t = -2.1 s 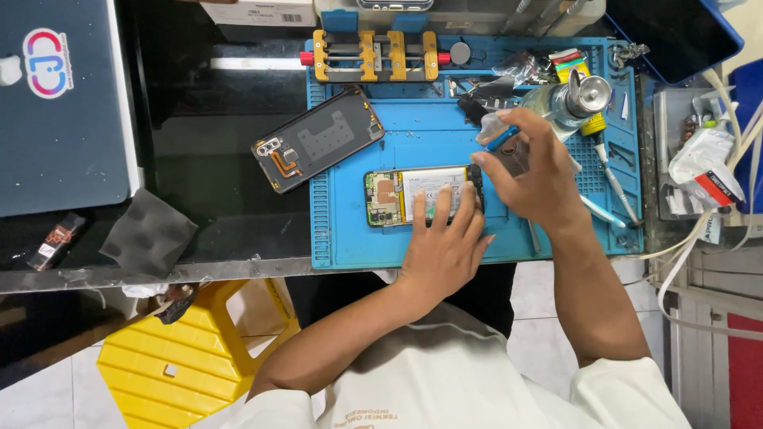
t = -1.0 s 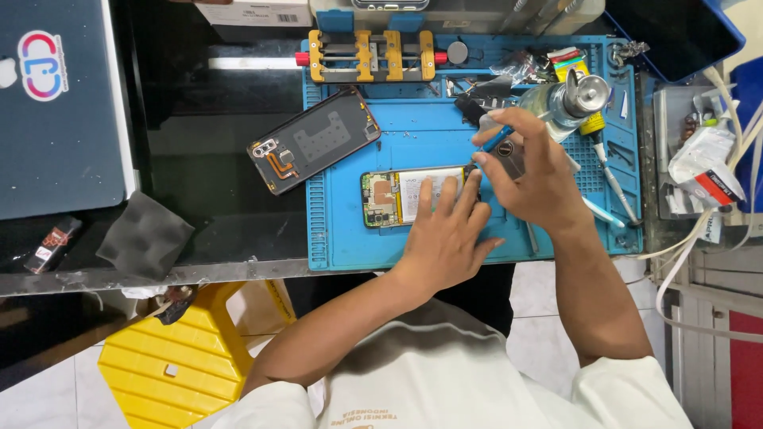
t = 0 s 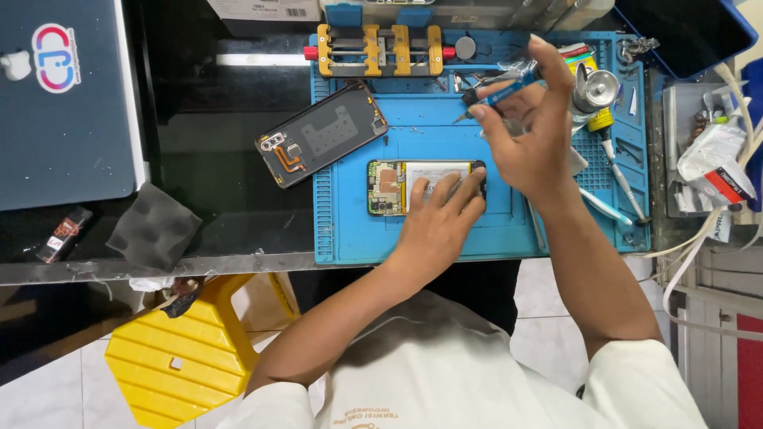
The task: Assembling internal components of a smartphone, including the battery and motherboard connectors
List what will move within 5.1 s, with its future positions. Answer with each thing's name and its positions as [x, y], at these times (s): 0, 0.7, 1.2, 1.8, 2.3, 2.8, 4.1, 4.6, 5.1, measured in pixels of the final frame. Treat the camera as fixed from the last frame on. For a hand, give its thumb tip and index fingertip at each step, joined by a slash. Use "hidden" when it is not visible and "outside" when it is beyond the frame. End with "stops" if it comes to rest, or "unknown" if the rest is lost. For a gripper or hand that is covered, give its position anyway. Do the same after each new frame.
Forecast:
blue precision screwdriver: [505, 92] [460, 78] [518, 99] [548, 149] [548, 148] [546, 150] [518, 139] stops
left hand: [457, 207]/[474, 204] [460, 203]/[470, 206] [457, 202]/[475, 197] [472, 214]/[476, 200] stops
right hand: [474, 107]/[527, 51] [440, 93]/[476, 31] [488, 114]/[541, 60] [524, 155]/[597, 117] [517, 155]/[588, 117] [515, 157]/[582, 120] [493, 148]/[525, 112] [488, 155]/[513, 115] [488, 152]/[512, 115]

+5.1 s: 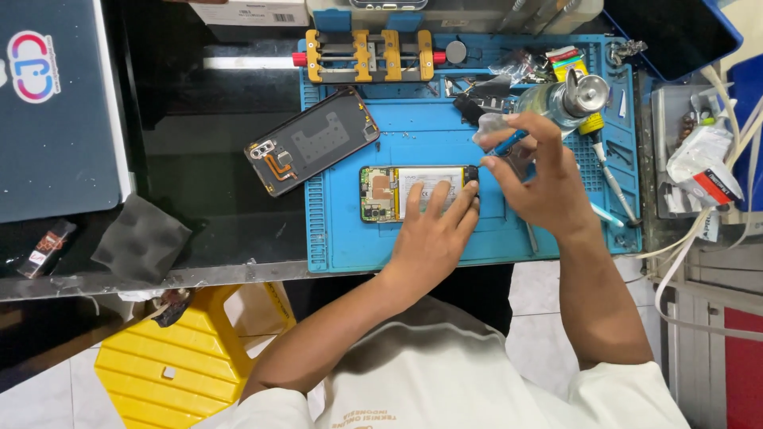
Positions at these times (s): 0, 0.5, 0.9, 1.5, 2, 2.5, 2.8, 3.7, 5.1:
blue precision screwdriver: [508, 143] [513, 140] [510, 141] [509, 145] [514, 131] [468, 82] [457, 83] [543, 160] [537, 161]
left hand: [467, 220]/[474, 203] [489, 238]/[476, 208] [489, 243]/[472, 205] [490, 251]/[476, 207] [487, 250]/[475, 209] stops
right hand: [481, 156]/[505, 120] [491, 155]/[515, 115] [490, 155]/[516, 116] [487, 154]/[512, 121] [491, 142]/[530, 93] [441, 100]/[478, 55] [433, 101]/[465, 57] [521, 167]/[580, 130] [513, 169]/[573, 133]

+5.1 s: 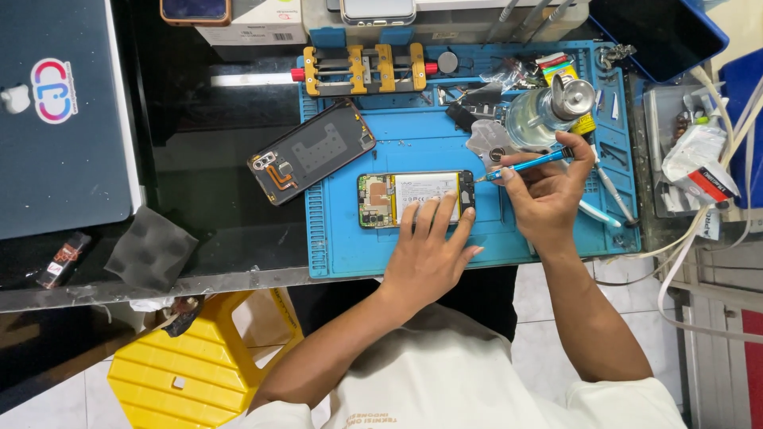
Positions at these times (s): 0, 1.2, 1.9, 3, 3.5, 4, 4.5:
blue precision screwdriver: [529, 163] [498, 166] stops
right hand: [507, 172]/[562, 135] [484, 175]/[501, 142] [480, 176]/[494, 142] stops

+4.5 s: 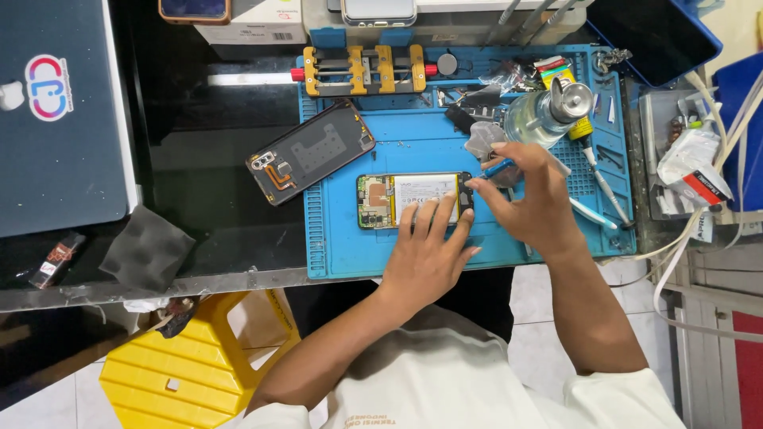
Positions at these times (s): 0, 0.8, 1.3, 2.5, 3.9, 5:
blue precision screwdriver: [496, 168] [502, 171] [654, 108] [657, 36] [547, 139] [448, 97]
right hand: [474, 176]/[495, 146] [481, 179]/[516, 136] [613, 103]/[622, 86] [674, 39]/outside [512, 148]/[516, 133] [425, 125]/[461, 52]

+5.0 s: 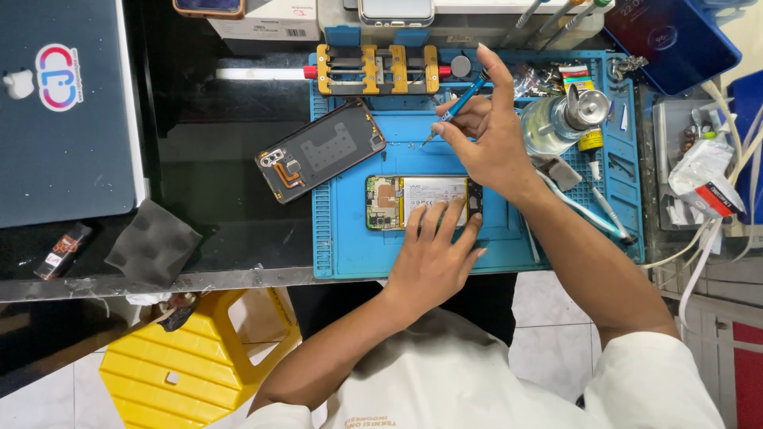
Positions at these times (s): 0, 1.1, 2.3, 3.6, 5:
blue precision screwdriver: [463, 100] [521, 158] [521, 155] [524, 173] [498, 178]
left hand: [483, 247]/[475, 215] [458, 200]/[450, 194] [449, 196]/[444, 198] [475, 256]/[475, 250] [473, 256]/[473, 249]
right hand: [438, 127]/[479, 55] [486, 181]/[555, 118] [490, 174]/[561, 118] [498, 186]/[551, 144] [476, 185]/[501, 151]

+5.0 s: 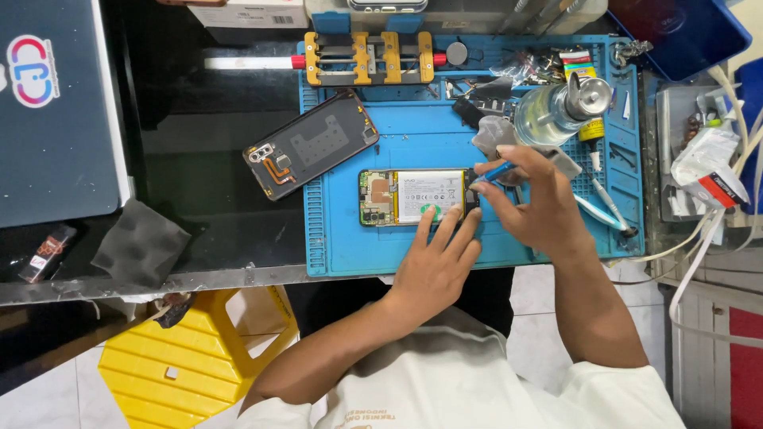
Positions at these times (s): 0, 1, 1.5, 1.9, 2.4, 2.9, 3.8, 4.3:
blue precision screwdriver: [495, 173] [502, 169] [499, 171] [499, 173] [502, 172] [493, 175] [536, 177] [511, 189]
left hand: [470, 252]/[470, 245] [468, 252]/[471, 245] [468, 253]/[470, 246] [468, 252]/[469, 244] [478, 248]/[471, 243] [472, 240]/[465, 237] [444, 207]/[439, 209] [444, 211]/[440, 213]
right hand: [473, 180]/[498, 145] [473, 181]/[507, 151] [475, 180]/[502, 145] [472, 182]/[507, 150] [473, 181]/[509, 147] [474, 182]/[499, 152] [497, 185]/[589, 141] [478, 201]/[569, 153]

